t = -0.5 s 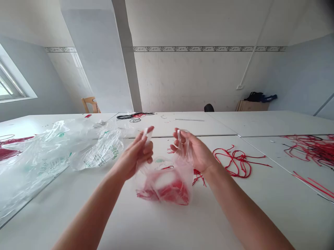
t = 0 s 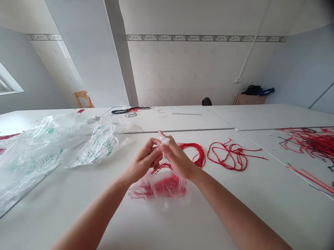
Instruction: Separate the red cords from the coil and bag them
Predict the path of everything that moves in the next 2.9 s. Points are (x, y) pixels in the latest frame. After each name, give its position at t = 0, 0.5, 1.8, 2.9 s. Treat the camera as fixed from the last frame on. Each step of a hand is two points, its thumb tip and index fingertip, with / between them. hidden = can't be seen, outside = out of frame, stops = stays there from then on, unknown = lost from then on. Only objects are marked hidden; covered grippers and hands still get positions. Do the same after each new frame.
small clear plastic bag: (161, 182) (162, 179) (157, 174) (160, 169)
small bundle of red cords: (162, 186) (162, 187) (154, 178) (159, 173)
left hand: (164, 147)/(163, 153) (157, 146)/(157, 143) (139, 145)/(138, 148) (148, 167)/(148, 153)
right hand: (159, 146)/(153, 139) (164, 152)/(157, 148) (146, 183)/(148, 161) (158, 176)/(165, 153)

